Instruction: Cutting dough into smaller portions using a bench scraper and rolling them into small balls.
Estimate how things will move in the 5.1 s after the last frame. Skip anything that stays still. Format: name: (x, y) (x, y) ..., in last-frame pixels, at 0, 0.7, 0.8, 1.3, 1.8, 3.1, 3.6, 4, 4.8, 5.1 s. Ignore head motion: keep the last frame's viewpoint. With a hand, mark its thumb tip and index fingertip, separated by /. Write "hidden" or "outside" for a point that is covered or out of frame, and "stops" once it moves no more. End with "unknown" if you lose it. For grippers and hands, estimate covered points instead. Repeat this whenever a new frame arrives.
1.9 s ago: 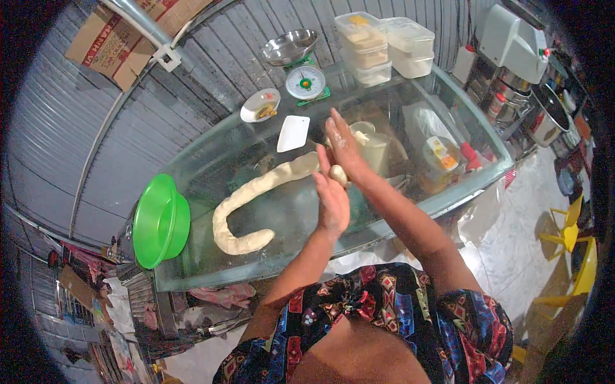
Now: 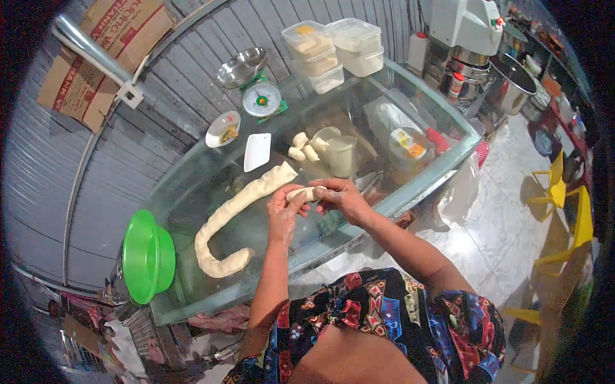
small dough piece: (305, 194) (314, 201) (314, 200) (317, 207) (325, 197) (377, 143) (386, 151) (372, 165) (382, 154) (384, 154)
left hand: (303, 194)/(300, 187) (312, 204)/(310, 193) (313, 203)/(311, 193) (315, 207)/(316, 199) (312, 196)/(317, 196) (326, 226)/(310, 204) (333, 232)/(309, 206) (336, 224)/(312, 202) (318, 227)/(294, 210) (312, 236)/(293, 222)
right hand: (318, 191)/(311, 187) (329, 193)/(324, 193) (330, 191)/(325, 191) (329, 201)/(326, 204) (340, 191)/(335, 189) (382, 164)/(382, 155) (381, 151)/(387, 130) (352, 203)/(354, 182) (379, 158)/(387, 144) (383, 163)/(388, 148)

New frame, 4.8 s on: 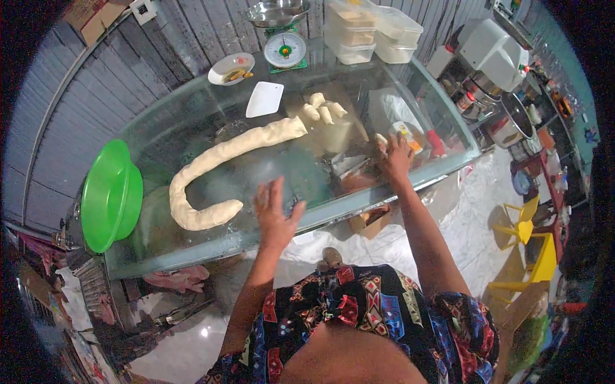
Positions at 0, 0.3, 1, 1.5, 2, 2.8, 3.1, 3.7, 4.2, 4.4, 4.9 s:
small dough piece: (381, 141) (383, 141) (384, 140) (382, 144) (370, 149) hidden hidden hidden hidden hidden (363, 162)
left hand: (300, 204)/(278, 179) (290, 212)/(272, 192) (290, 213)/(273, 196) (286, 215)/(269, 198) stops
right hand: (378, 144)/(389, 132) (379, 151)/(389, 137) (390, 151)/(392, 135) (382, 150)/(390, 140) (373, 157)/(382, 140) (357, 161)/(370, 137) (374, 125)/(384, 113) unknown

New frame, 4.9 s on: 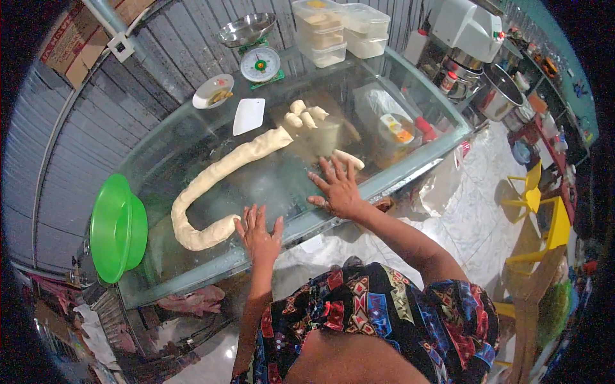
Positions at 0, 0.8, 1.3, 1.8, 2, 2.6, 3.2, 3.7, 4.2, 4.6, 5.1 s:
small dough piece: (349, 159) (348, 152) (347, 149) (348, 152) (348, 158) (353, 158) (357, 150) (375, 148) (363, 124) (349, 139) hidden
left hand: (279, 221)/(263, 208) (281, 220)/(264, 209) (282, 219)/(266, 207) (280, 217)/(267, 206) (316, 187)/(303, 174) (349, 159)/(346, 157) (351, 149)/(351, 151) (370, 144)/(372, 147) (323, 130)/(344, 120) (323, 130)/(344, 115) (291, 144)/(309, 118)
right hand: (312, 197)/(313, 171) (337, 144)/(339, 129) (351, 162)/(356, 142) (353, 161)/(355, 150) (354, 163)/(350, 152) (365, 146)/(356, 151) (369, 134)/(362, 145) (381, 131)/(372, 137) (375, 128)/(367, 123) (365, 111)/(357, 96) (330, 181)/(323, 131)

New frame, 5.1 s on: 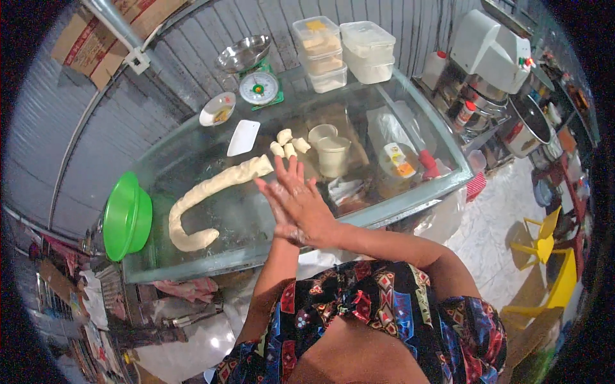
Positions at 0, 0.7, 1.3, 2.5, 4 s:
small dough piece: hidden hidden (331, 174) hidden (398, 98)
left hand: (254, 183)/(282, 155) (257, 164)/(281, 139) (297, 149)/(310, 139) (336, 178)/(314, 163) (329, 168)/(304, 158)
right hand: (277, 225)/(276, 179) (283, 214)/(293, 165) (328, 181)/(325, 159) (391, 112)/(388, 99) (333, 136)/(322, 133)

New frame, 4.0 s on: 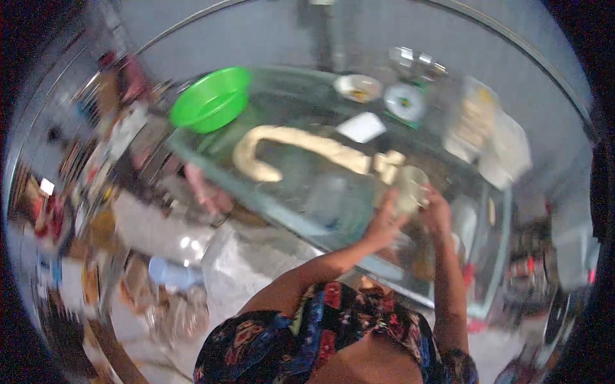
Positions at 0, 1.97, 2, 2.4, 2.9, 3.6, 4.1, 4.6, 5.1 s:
small dough piece: (396, 159) (402, 208) (408, 209) (437, 224) (437, 231) (438, 234) (435, 219) (432, 204) (440, 217)
left hand: (404, 215)/(394, 191) (412, 144)/(416, 133) (419, 152)/(425, 139) (451, 207)/(454, 177) (444, 215)/(448, 194) (437, 217)/(443, 201) (420, 185)/(425, 177) (431, 183)/(443, 186) (436, 200)/(442, 198)
right hand: (427, 195)/(421, 185) (409, 219)/(435, 195) (417, 210)/(440, 189) (456, 197)/(467, 181) (455, 191)/(463, 176) (464, 193)/(464, 182) (440, 201)/(442, 185) (470, 194)/(471, 182) (450, 224)/(449, 215)

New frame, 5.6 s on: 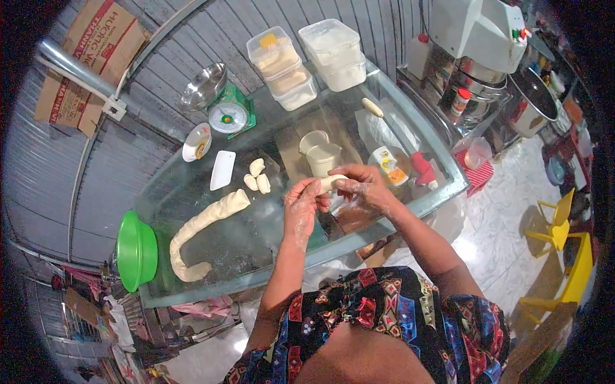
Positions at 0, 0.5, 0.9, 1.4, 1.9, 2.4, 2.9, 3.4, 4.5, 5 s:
small dough piece: (332, 182) (335, 189) (336, 188) (343, 195) (339, 192) (337, 181) (336, 181) (338, 180) (344, 183) (350, 189)
left hand: (313, 183)/(319, 179) (313, 186)/(320, 182) (334, 197)/(329, 184) (333, 202)/(332, 194) (320, 194)/(324, 191) (306, 183)/(323, 175) (308, 182)/(321, 172) (313, 179)/(327, 172) (344, 180)/(344, 178) (338, 182)/(339, 174)
right hand: (339, 183)/(331, 176) (344, 193)/(331, 177) (348, 189)/(337, 180) (348, 200)/(342, 191) (364, 182)/(345, 177) (365, 176)/(347, 169) (361, 176)/(345, 172) (358, 176)/(347, 175) (355, 187)/(350, 184) (357, 189)/(355, 188)

